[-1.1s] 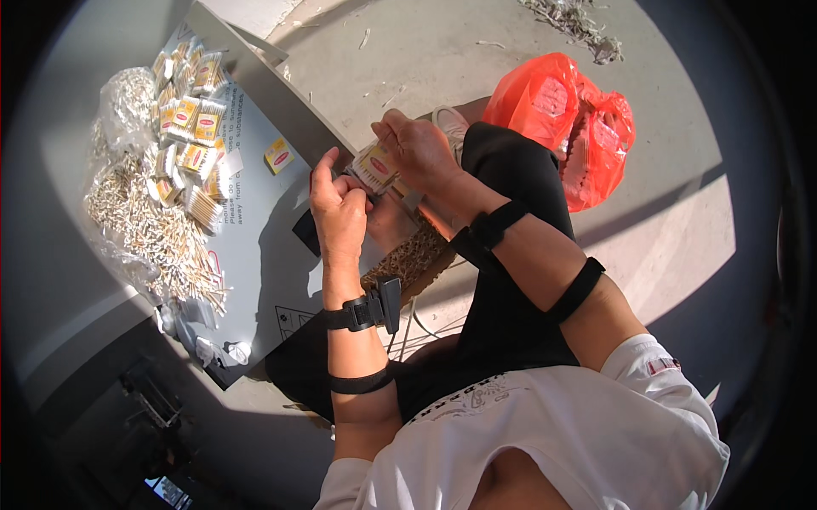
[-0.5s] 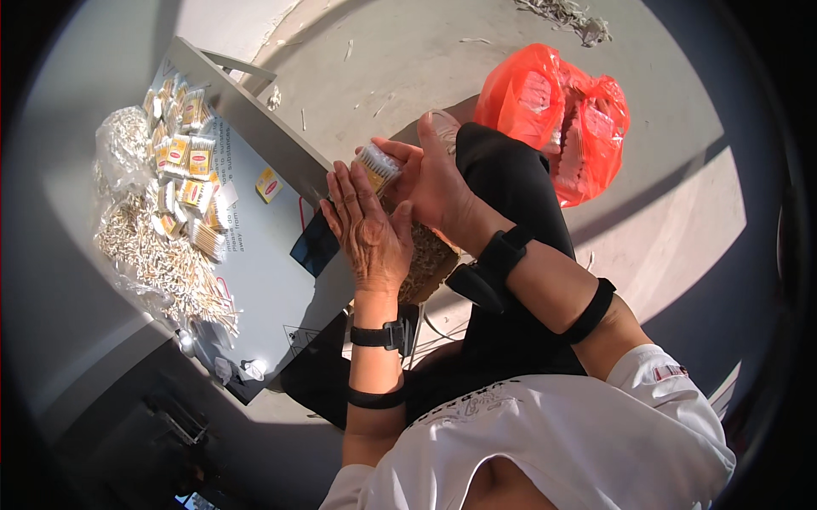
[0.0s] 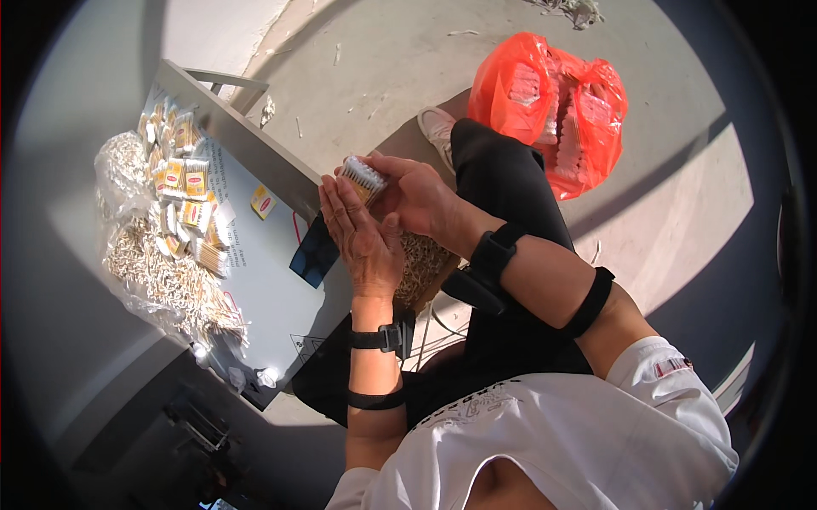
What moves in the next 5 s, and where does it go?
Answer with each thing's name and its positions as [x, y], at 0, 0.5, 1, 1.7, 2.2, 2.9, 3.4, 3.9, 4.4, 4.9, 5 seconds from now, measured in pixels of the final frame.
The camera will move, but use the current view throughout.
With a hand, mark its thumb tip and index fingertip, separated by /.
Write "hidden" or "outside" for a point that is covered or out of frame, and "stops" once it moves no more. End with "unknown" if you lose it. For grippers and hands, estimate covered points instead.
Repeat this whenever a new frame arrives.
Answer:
left hand: [404, 212]/[337, 175] [398, 211]/[337, 176] [340, 212]/[304, 201] [320, 220]/[304, 203] [322, 220]/[304, 202] [325, 217]/[309, 199] [327, 214]/[308, 198] [386, 202]/[326, 179] [391, 205]/[327, 178] unknown
right hand: [376, 149]/[350, 163] [368, 156]/[347, 166] [375, 153]/[354, 162] [365, 158]/[351, 164] [373, 160]/[352, 162] [340, 174]/[340, 163] [342, 171]/[339, 170] [392, 130]/[355, 163] [377, 148]/[347, 166] [363, 160]/[348, 168] [363, 162]/[348, 168]

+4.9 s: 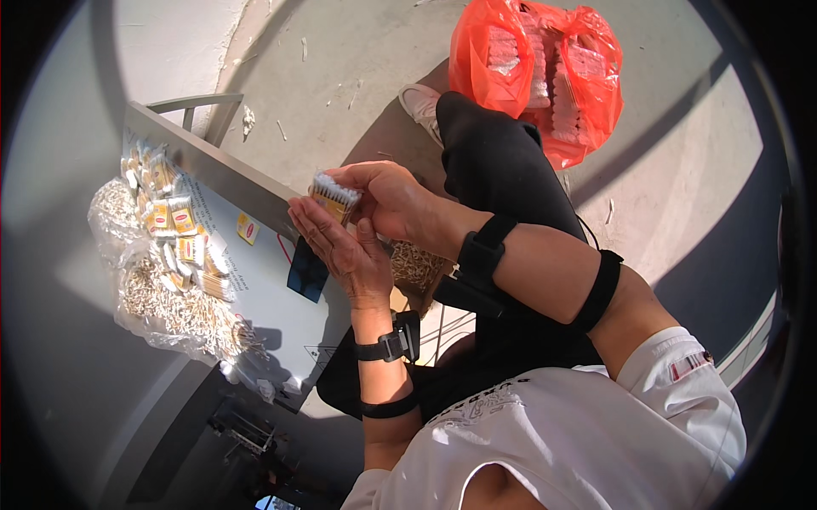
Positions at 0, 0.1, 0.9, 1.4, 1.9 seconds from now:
right hand: [335, 167]/[322, 178] [336, 169]/[323, 178] [324, 166]/[321, 176] [326, 159]/[320, 185] [315, 169]/[341, 183]

